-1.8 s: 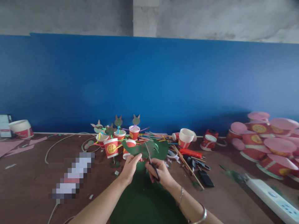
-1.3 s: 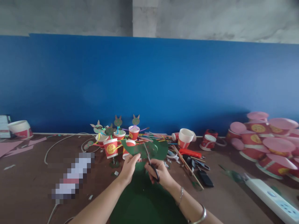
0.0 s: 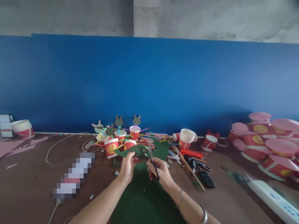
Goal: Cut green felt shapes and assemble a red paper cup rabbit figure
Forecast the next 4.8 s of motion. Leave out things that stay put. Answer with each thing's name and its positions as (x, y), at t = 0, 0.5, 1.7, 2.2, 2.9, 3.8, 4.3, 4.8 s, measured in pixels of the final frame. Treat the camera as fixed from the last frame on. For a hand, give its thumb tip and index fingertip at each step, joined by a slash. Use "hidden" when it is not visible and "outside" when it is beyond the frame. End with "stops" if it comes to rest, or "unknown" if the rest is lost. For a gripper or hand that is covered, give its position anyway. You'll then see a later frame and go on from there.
black-handled scissors: (153, 163) (158, 158) (149, 167) (150, 167) stops
small green felt piece: (132, 151) (133, 151) (131, 146) (138, 148) (138, 148) (140, 149) (141, 152) (142, 154)
left hand: (136, 152)/(139, 151) (138, 152)/(138, 150) (134, 149)/(135, 155) (139, 152)/(140, 159) (140, 152)/(140, 160) (141, 153)/(140, 161) (143, 155)/(141, 162) (145, 157)/(139, 163)
right hand: (147, 163)/(147, 166) (152, 157)/(153, 162) (142, 171)/(144, 175) (143, 170)/(145, 174) (144, 169)/(146, 174) (143, 170)/(146, 174) (144, 169)/(145, 173) (144, 167)/(147, 171)

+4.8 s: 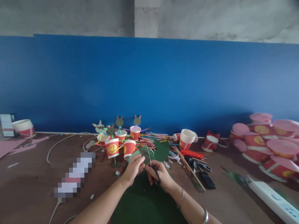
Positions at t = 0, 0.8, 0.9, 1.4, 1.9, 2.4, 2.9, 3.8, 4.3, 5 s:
black-handled scissors: (151, 165) (153, 162) (155, 160) (160, 157) (150, 167) stops
small green felt piece: (143, 154) (144, 155) (144, 155) (148, 162) (140, 150) (143, 152) stops
left hand: (146, 157)/(139, 163) (144, 156)/(139, 162) (145, 156)/(140, 162) (151, 161)/(148, 164) (141, 151)/(138, 157) (143, 155)/(140, 159) (143, 155)/(139, 158) (143, 154)/(139, 158) (142, 155)/(139, 156) (144, 154)/(141, 157)
right hand: (144, 167)/(147, 171) (146, 163)/(150, 169) (148, 160)/(151, 166) (154, 157)/(156, 161) (143, 170)/(145, 172) stops

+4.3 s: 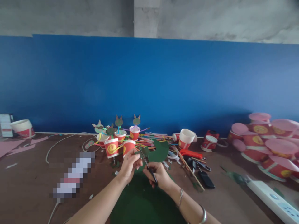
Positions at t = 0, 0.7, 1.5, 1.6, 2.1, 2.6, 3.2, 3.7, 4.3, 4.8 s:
left hand: (141, 155)/(138, 156) (143, 153)/(140, 157) (145, 155)/(143, 161) (146, 155)/(142, 160) (145, 154)/(142, 160) (145, 154)/(143, 160) (145, 155)/(143, 159) stops

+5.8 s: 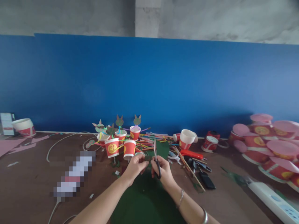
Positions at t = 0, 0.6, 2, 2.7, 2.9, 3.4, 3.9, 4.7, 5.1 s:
black-handled scissors: (156, 160) (152, 164) (157, 159) (151, 164) stops
left hand: (151, 162)/(148, 164) (146, 155)/(143, 161) (150, 161)/(146, 165) (145, 155)/(142, 160) stops
right hand: (150, 160)/(152, 163) (144, 167)/(147, 168) (151, 159)/(152, 162) (144, 167)/(146, 168) (144, 167)/(146, 168) (144, 168)/(146, 168) (145, 166)/(148, 169) stops

